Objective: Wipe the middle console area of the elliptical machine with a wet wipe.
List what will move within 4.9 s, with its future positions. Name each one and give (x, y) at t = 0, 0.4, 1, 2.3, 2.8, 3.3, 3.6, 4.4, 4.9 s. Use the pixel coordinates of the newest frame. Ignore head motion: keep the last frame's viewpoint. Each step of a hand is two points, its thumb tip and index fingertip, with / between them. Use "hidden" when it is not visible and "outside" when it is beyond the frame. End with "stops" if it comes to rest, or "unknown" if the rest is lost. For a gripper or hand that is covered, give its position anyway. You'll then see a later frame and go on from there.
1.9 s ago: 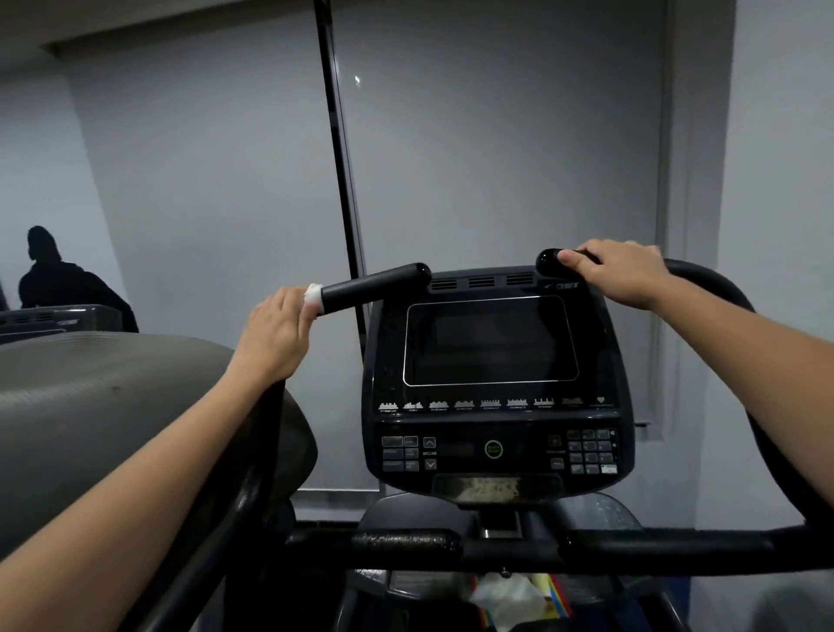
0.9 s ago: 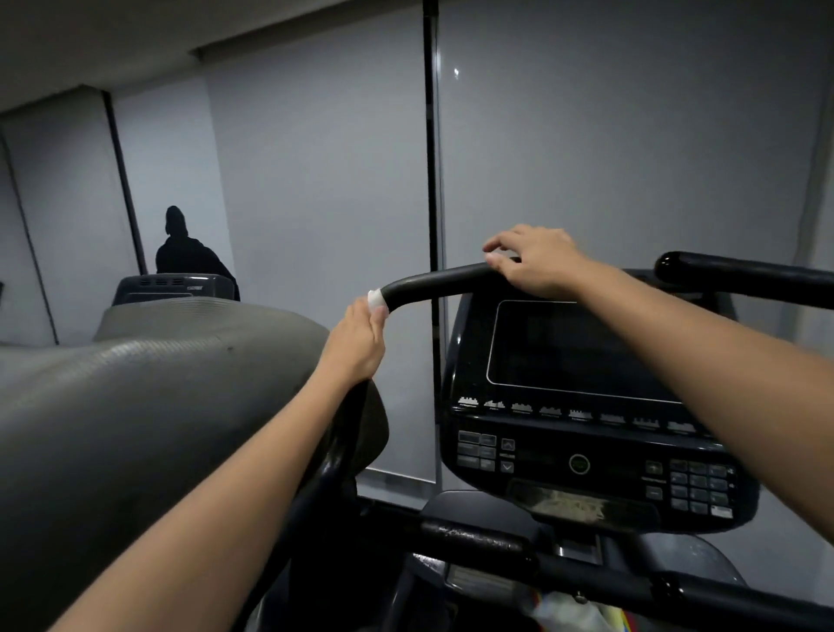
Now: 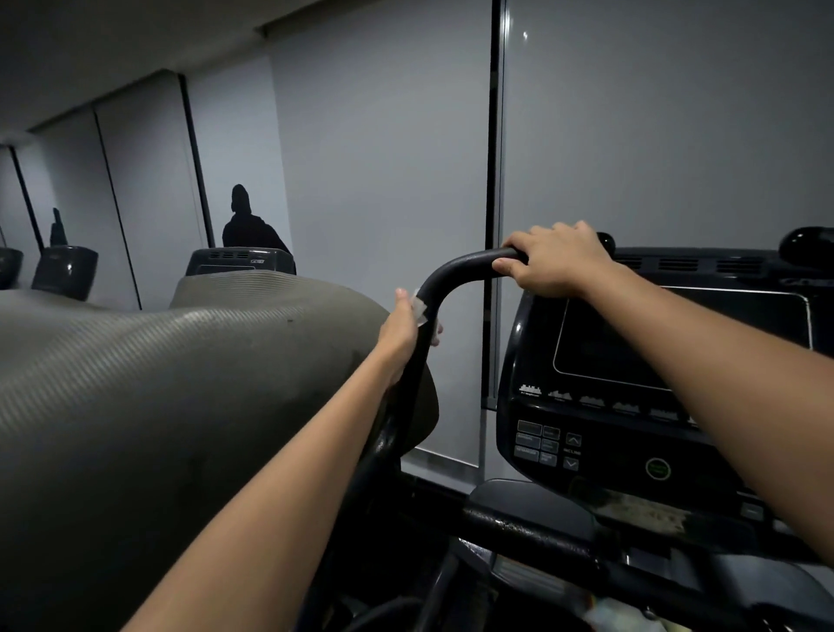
white wet wipe: (418, 309) (422, 294) hidden (426, 380) (389, 473) (366, 466) (385, 444) (401, 393) (369, 454)
left hand: (405, 287)/(440, 324) (424, 289)/(440, 313) (431, 361)/(432, 349) (415, 429)/(420, 419) (380, 476)/(390, 464) (364, 466)/(343, 489) (391, 445)/(369, 450) (412, 394)/(398, 406) (381, 451)/(350, 485)
right hand: (497, 257)/(507, 250) (496, 258)/(508, 251) (496, 257)/(507, 247) (502, 257)/(504, 243) (471, 398)/(460, 387) (509, 536)/(494, 504) stops

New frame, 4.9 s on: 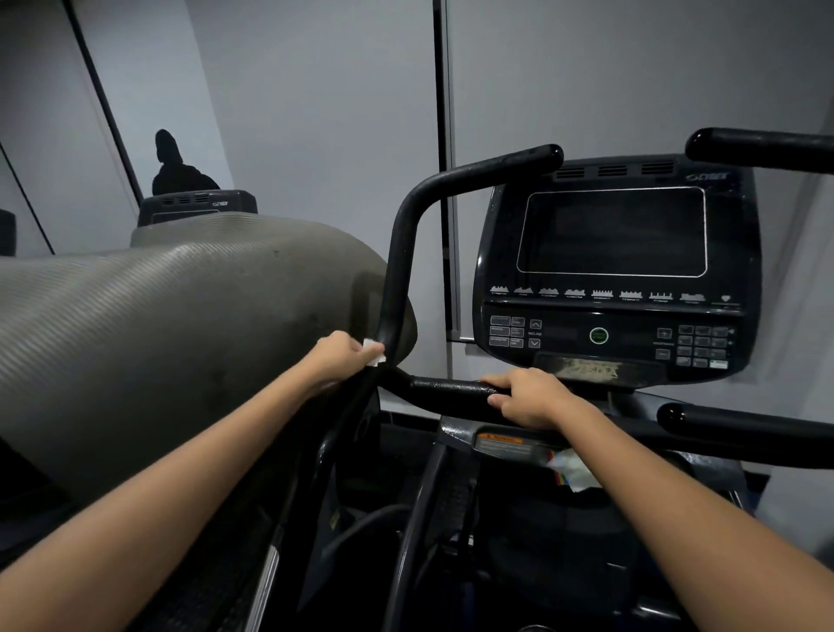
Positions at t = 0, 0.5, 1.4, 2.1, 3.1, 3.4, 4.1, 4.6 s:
white wet wipe: (373, 351) (386, 338) (371, 360) (401, 329) (510, 388) hidden hidden hidden
left hand: (383, 348)/(361, 377) (393, 343)/(381, 353) (383, 357)/(346, 382) (383, 337)/(385, 351) (508, 388)/(502, 393) (530, 376)/(518, 388) (528, 385)/(523, 391) (473, 372)/(450, 377)
right hand: (490, 394)/(478, 380) (489, 393)/(477, 377) (490, 393)/(479, 376) (500, 387)/(504, 362) (726, 398)/(721, 412) (731, 392)/(724, 418) (723, 394)/(728, 418) (717, 393)/(724, 421)

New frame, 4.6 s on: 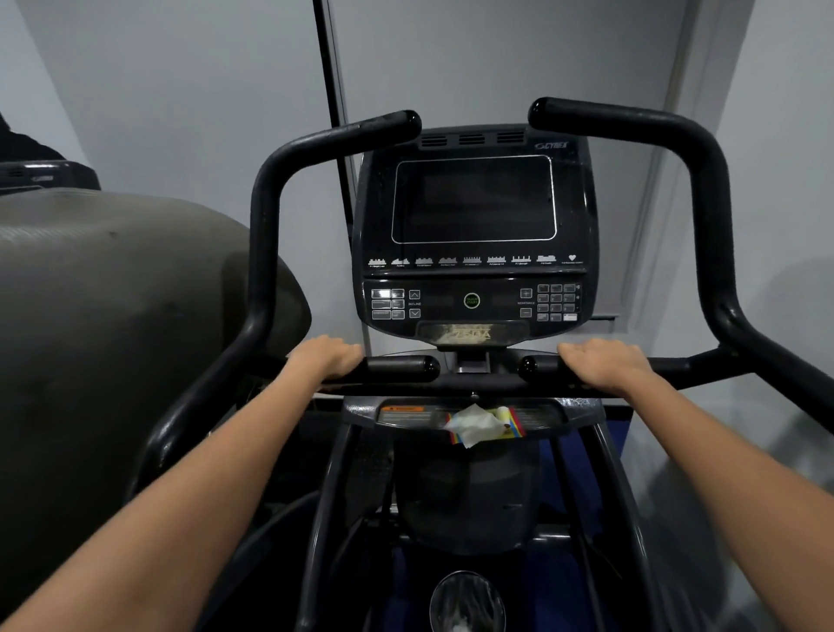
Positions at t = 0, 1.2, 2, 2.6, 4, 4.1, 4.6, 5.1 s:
white wet wipe: hidden (325, 384) (284, 373) (318, 376) hidden hidden (431, 363) (430, 362)
left hand: (355, 348)/(337, 355) (333, 365)/(358, 372) (302, 356)/(317, 356) (304, 352)/(312, 364) (374, 346)/(363, 356) (341, 355)/(335, 354) (425, 363)/(429, 363) (421, 350)/(420, 365)

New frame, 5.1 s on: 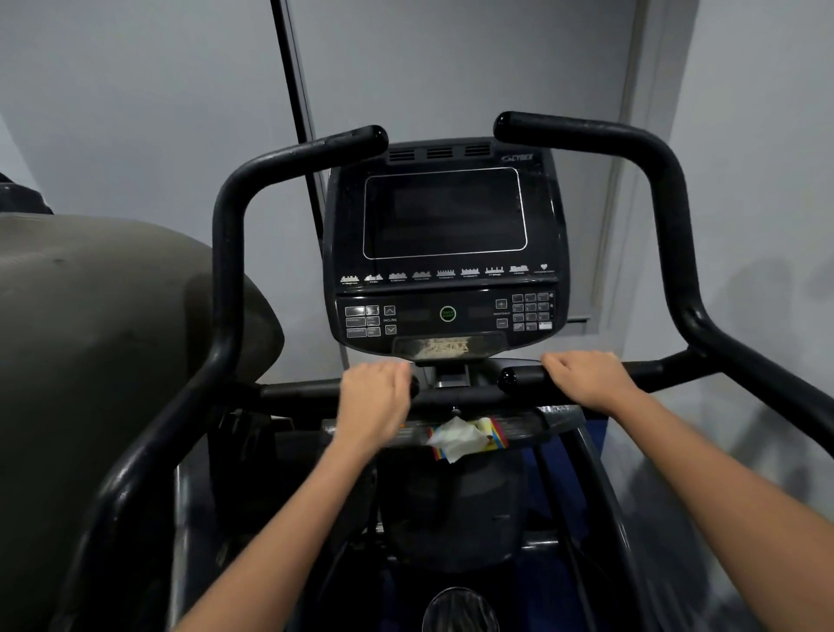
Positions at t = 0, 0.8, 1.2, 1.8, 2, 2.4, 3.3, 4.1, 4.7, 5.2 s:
white wet wipe: (409, 380) (407, 380) (409, 376) (411, 370) (412, 368) (396, 382) (362, 412) (353, 381) (378, 379) (400, 358)
left hand: (399, 367)/(399, 383) (398, 380)/(406, 380) (354, 359)/(352, 376) (330, 364)/(319, 379) (402, 365)/(404, 383) (315, 357)/(308, 385) (408, 356)/(392, 405) (386, 391)/(338, 379) (408, 375)/(416, 384) (387, 334)/(404, 354)
right hand: (551, 354)/(564, 382) (553, 352)/(568, 380) (552, 352)/(563, 380) (553, 353)/(563, 378) (554, 352)/(566, 379) (554, 353)/(567, 378) (553, 353)/(566, 380) (555, 355)/(566, 379) (556, 354)/(564, 377) (517, 334)/(508, 362)

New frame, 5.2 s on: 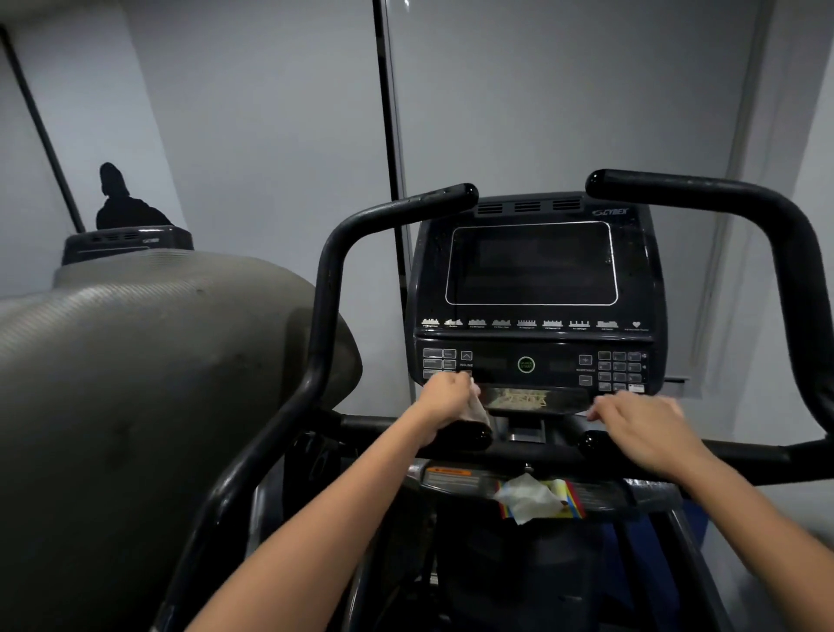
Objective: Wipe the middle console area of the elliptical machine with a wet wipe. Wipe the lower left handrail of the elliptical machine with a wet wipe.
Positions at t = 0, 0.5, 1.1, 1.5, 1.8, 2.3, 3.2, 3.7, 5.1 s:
white wet wipe: (474, 405) (303, 364) (307, 398) (240, 464) (262, 455) (286, 417) (299, 402) (242, 457) (250, 438)
left hand: (463, 380)/(478, 401) (288, 325)/(309, 348) (299, 395)/(302, 402) (245, 461)/(254, 453) (261, 441)/(268, 424) (292, 418)/(270, 431) (292, 426)/(285, 414) (267, 455)/(262, 498) (276, 436)/(273, 410)
right hand: (603, 395)/(591, 424) (407, 355)/(397, 384) (314, 327)/(308, 339) (315, 379)/(328, 379) (342, 407)/(354, 414) (350, 438)/(365, 419) stops

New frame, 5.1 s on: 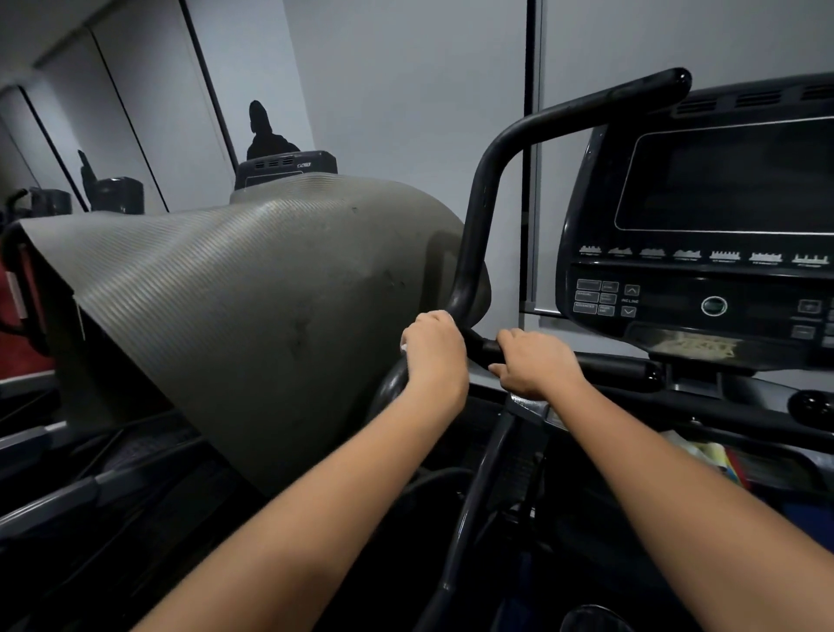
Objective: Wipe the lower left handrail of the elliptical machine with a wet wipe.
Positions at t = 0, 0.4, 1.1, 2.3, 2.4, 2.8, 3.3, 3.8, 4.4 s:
white wet wipe: (404, 347) (379, 401) (406, 422) (418, 366) (430, 347) (438, 333) (392, 389) (407, 370) (358, 462)
left hand: (428, 348)/(424, 323) (405, 398)/(405, 429) (375, 367)/(413, 442) (428, 412)/(407, 364) (430, 378)/(420, 332) (433, 321)/(438, 369) (410, 398)/(391, 405) (417, 361)/(415, 412) (364, 470)/(372, 442)
right hand: (489, 359)/(504, 344) (488, 360)/(503, 347) (486, 360)/(502, 344) (486, 358)/(502, 343) (487, 358)/(502, 343) (485, 359)/(502, 344) (486, 357)/(501, 341) (431, 315)/(420, 316) (358, 382)/(379, 404)

